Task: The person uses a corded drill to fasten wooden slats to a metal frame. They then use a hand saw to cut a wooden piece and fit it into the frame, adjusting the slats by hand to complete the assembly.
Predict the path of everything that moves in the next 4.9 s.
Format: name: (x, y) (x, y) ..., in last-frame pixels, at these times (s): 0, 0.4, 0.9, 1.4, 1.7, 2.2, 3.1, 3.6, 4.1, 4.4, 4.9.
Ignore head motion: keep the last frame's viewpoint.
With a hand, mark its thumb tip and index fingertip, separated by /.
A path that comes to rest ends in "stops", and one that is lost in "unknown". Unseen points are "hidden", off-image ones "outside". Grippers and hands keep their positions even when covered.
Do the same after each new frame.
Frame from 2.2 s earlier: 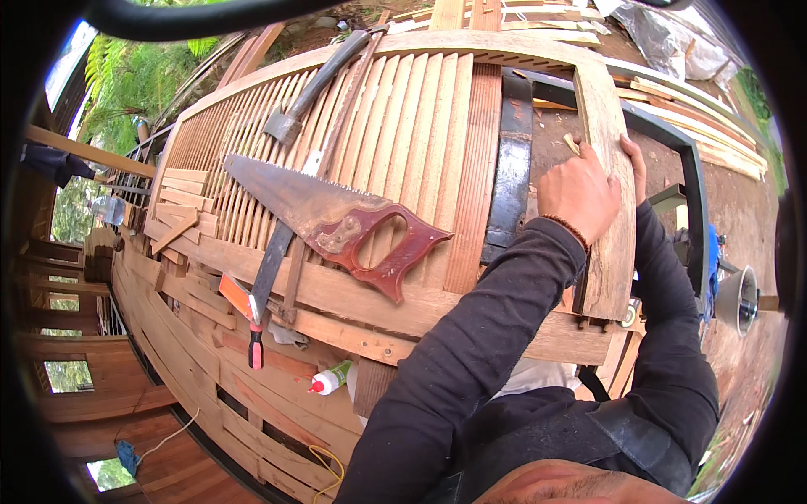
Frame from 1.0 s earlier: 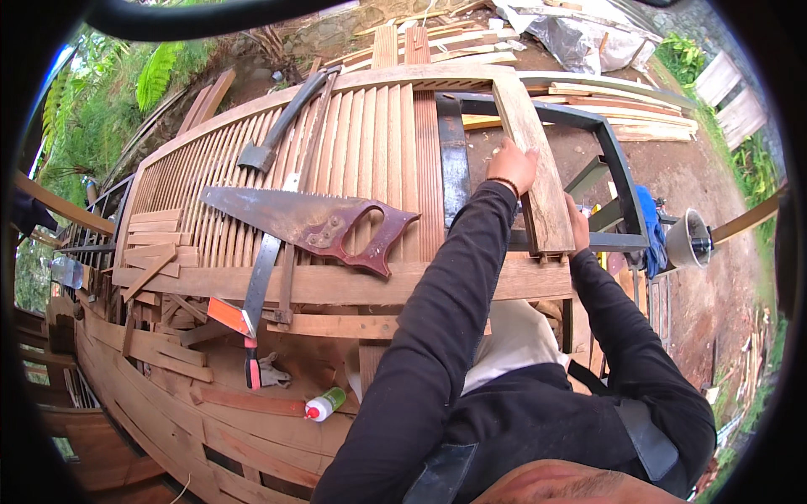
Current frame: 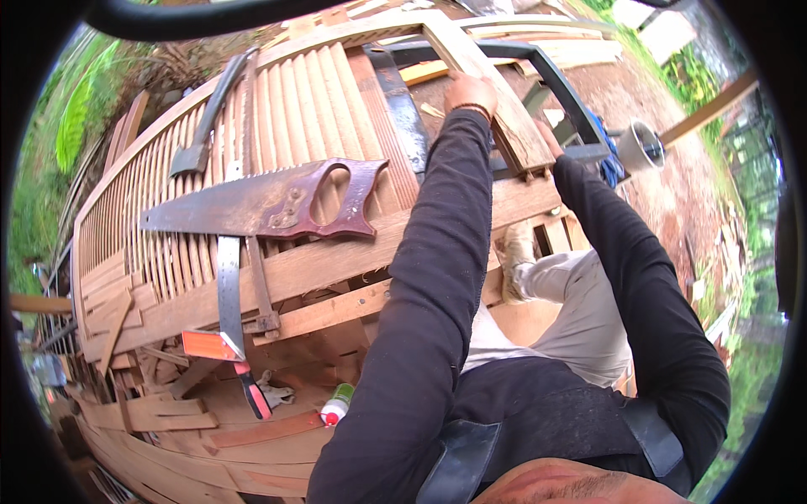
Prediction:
wide wooden rail with tenons: (493, 91) (485, 85) (488, 88) (502, 89) (527, 94) (528, 88) (486, 72) (502, 72) (490, 77) (491, 90) (497, 102)
thin wooden slat: (116, 330) (116, 330) (116, 330) (116, 330) (113, 334) (108, 330) (486, 20) (502, 57) (483, 68) (485, 84) (478, 98)
left hand: (485, 78)/(446, 75) (482, 75)/(452, 80) (488, 68)/(464, 69) (138, 292)/(126, 289) (130, 286)/(124, 289) (115, 321)/(120, 329) (449, 79)/(450, 82) (484, 102)/(483, 111) (472, 93)/(468, 108) (470, 94)/(467, 110) (468, 101)/(470, 113)
right hand: (517, 118)/(503, 117) (507, 75)/(489, 86) (497, 83)/(486, 84) (515, 86)/(498, 90) (550, 90)/(523, 92) (548, 85)/(521, 80) (499, 66)/(477, 63) (511, 66)/(494, 65) (500, 73)/(488, 67) (497, 82)/(485, 77) (499, 92)/(487, 94)

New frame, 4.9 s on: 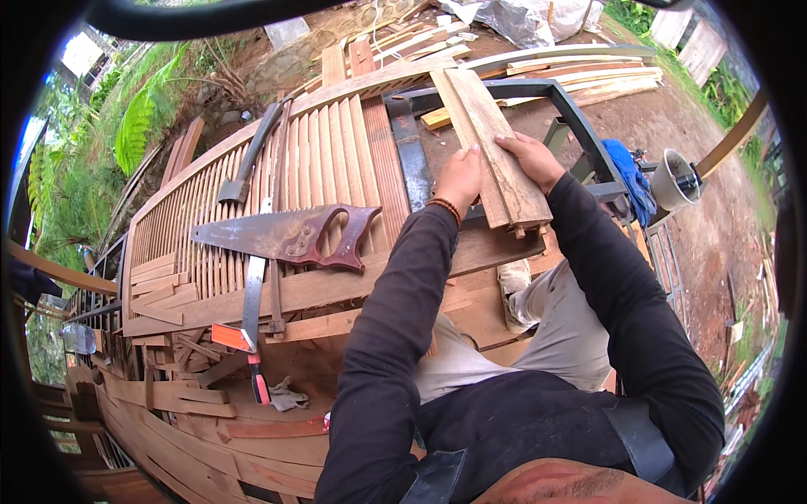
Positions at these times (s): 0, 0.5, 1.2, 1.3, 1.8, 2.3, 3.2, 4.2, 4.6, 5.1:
left hand: (471, 146)/(478, 156) (470, 138)/(474, 154) (481, 137)/(486, 152) (477, 138)/(484, 152) (472, 144)/(479, 157) (455, 142)/(461, 156) (456, 142)/(461, 158) (457, 142)/(463, 159) (454, 135)/(460, 152) (459, 146)/(458, 163)

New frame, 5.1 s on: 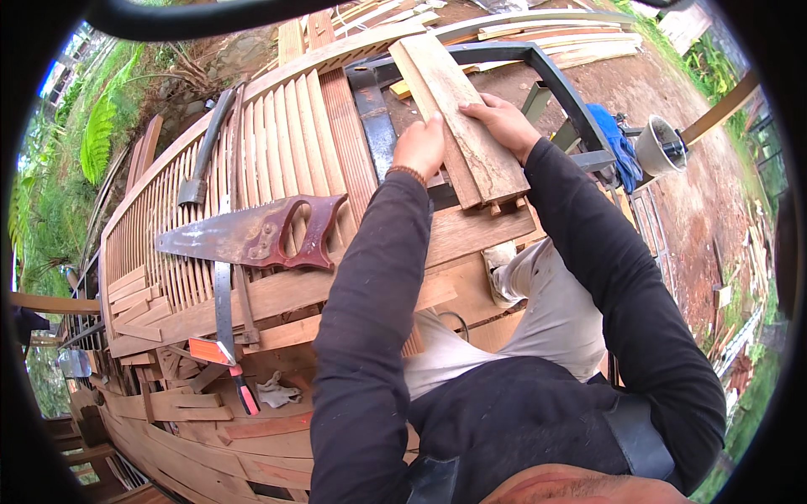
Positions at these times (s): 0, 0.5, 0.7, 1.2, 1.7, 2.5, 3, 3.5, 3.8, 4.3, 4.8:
left hand: (435, 117)/(433, 135) (467, 206)/(459, 203) (470, 212)/(456, 213) (470, 213)/(454, 212) (475, 210)/(457, 209) (476, 206)/(451, 206) (470, 209)/(451, 206) (469, 210)/(451, 205) (473, 207)/(449, 210) (470, 206)/(448, 206) (470, 208)/(444, 205)

